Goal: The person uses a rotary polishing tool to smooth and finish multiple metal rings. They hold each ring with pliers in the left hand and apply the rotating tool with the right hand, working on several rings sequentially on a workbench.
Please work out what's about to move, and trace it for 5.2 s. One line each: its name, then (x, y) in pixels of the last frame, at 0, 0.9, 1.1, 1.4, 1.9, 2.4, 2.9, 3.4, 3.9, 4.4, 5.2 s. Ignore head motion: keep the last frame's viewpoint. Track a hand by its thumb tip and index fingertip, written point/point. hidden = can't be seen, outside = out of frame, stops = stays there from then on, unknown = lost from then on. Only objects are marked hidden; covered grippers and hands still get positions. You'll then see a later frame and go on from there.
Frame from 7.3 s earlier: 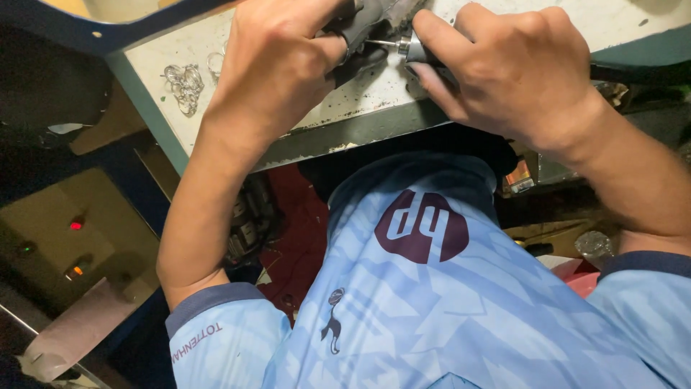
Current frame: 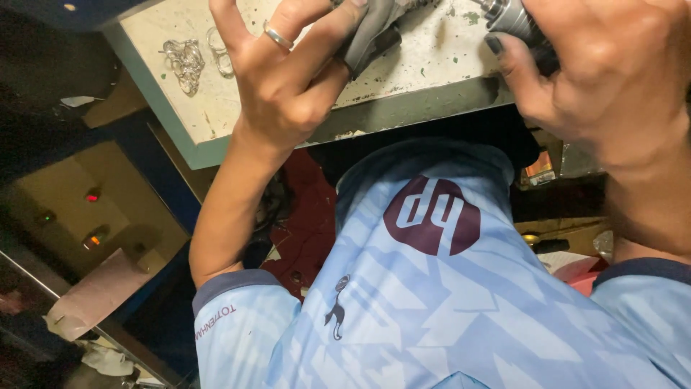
gray rotary polishing handpiece: (516, 22) (527, 15) (528, 15) (529, 15) (538, 3) outside outside outside outside outside outside
silver ring: hidden (279, 44) (240, 34) stops
left hand: (330, 20)/(318, 72) (265, 69)/(244, 88) (234, 87)/(218, 80) (265, 82)/(209, 115) (247, 31)/(218, 50) (331, 85)/(323, 80) (311, 97)/(324, 94) (320, 95)/(321, 92) (332, 71)/(331, 70) (334, 55)/(340, 37) (378, 34)/(362, 39)
right hand: (504, 29)/outside (514, 27)/outside (516, 28)/outside (510, 26)/outside (516, 15)/outside outside outside outside outside (370, 9)/outside outside

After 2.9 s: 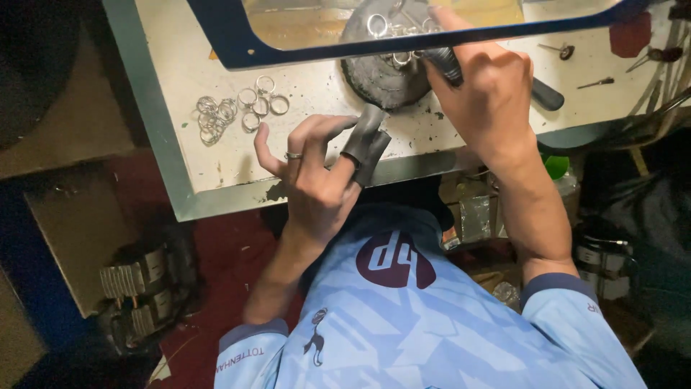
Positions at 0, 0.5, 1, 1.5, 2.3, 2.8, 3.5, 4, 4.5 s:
gray rotary polishing handpiece: (443, 59) (466, 58) (429, 75) (416, 92) (497, 79) (487, 74) (496, 77) (430, 120) (426, 118)
silver ring: (403, 55) (412, 59) (394, 89) (396, 93) (387, 96) (381, 101) (378, 101) (374, 107) (372, 110)
left hand: (347, 151)/(358, 149) (349, 151)/(355, 148) (356, 137)/(363, 134) (354, 128)/(369, 115) (384, 119)/(381, 119) (376, 109)/(371, 122) (385, 106)/(384, 104) (384, 110)/(383, 102) (384, 106)/(379, 101)
right hand: (426, 52)/(438, 8) (438, 52)/(460, 63) (405, 89)/(408, 62) (399, 100)/(400, 56) (494, 82)/(499, 67) (486, 81)/(495, 61) (493, 79)/(497, 68) (417, 130)/(430, 99) (421, 128)/(431, 98)

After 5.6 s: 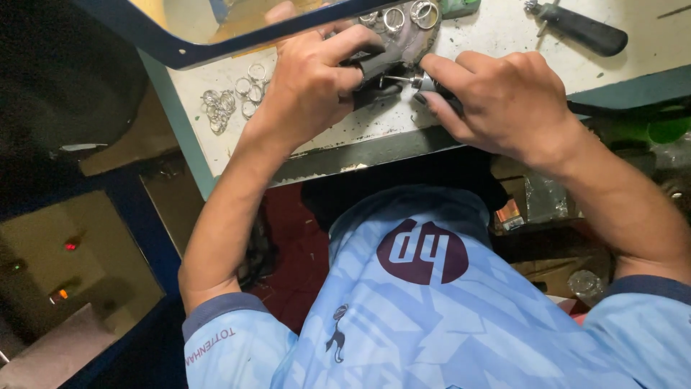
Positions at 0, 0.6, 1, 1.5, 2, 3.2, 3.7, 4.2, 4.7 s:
gray rotary polishing handpiece: (431, 85) (422, 103) (418, 106) (422, 95) (422, 92) (432, 94) (424, 92) stops
left hand: (378, 79)/(365, 77) (361, 84)/(353, 88) (368, 83)/(349, 88) (363, 84)/(354, 83) (375, 80)/(360, 78) (379, 79)/(363, 78) (380, 74)/(350, 83) (366, 73)/(349, 85) (380, 80)/(349, 84)
right hand: (427, 100)/(431, 58) (413, 111)/(428, 76) (407, 114)/(427, 77) (414, 108)/(433, 80) (414, 103)/(426, 68) (423, 109)/(436, 68) (417, 103)/(436, 75) (420, 106)/(430, 70) (424, 103)/(428, 69)

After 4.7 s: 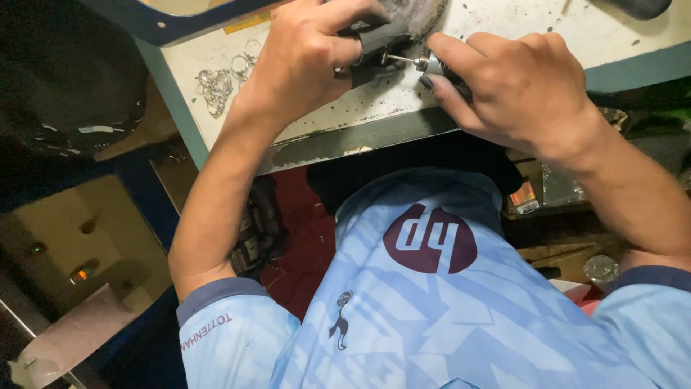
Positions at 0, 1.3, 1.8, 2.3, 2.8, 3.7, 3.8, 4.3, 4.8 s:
gray rotary polishing handpiece: (436, 67) (438, 68) (423, 83) (417, 82) (418, 84) (424, 77) (425, 73) (430, 74) (477, 58)
left hand: (387, 54)/(353, 59) (347, 54)/(341, 61) (368, 55)/(342, 65) (353, 59)/(333, 71) (343, 65)/(331, 73) (360, 55)/(333, 71) (375, 57)/(338, 72) (382, 56)/(329, 71) (333, 69)/(324, 74)
right hand: (435, 79)/(441, 41) (435, 81)/(444, 42) (414, 91)/(436, 50) (410, 89)/(433, 50) (412, 94)/(435, 52) (417, 89)/(431, 44) (417, 88)/(427, 39) (420, 88)/(442, 50) (453, 63)/(486, 28)

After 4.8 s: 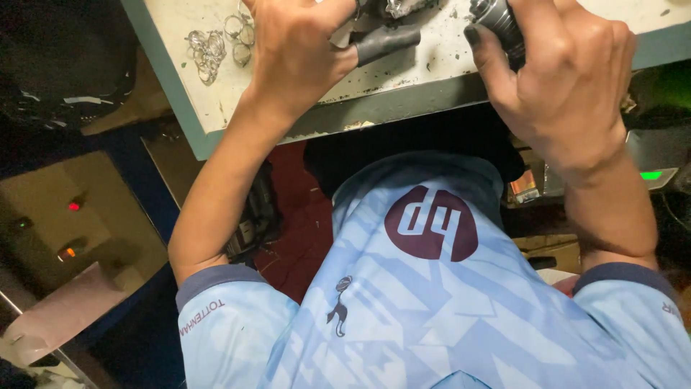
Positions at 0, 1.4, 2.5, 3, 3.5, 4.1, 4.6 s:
gray rotary polishing handpiece: (498, 22) outside outside (494, 30) (449, 23) stops
left hand: (337, 34)/(328, 36) (368, 37)/(355, 21) (389, 33)/outside (410, 18)/outside outside/(379, 5) outside/(380, 9) outside/(359, 10)
right hand: (471, 27)/outside outside outside (480, 43)/outside (439, 41)/(462, 3) (451, 40)/outside (446, 42)/outside

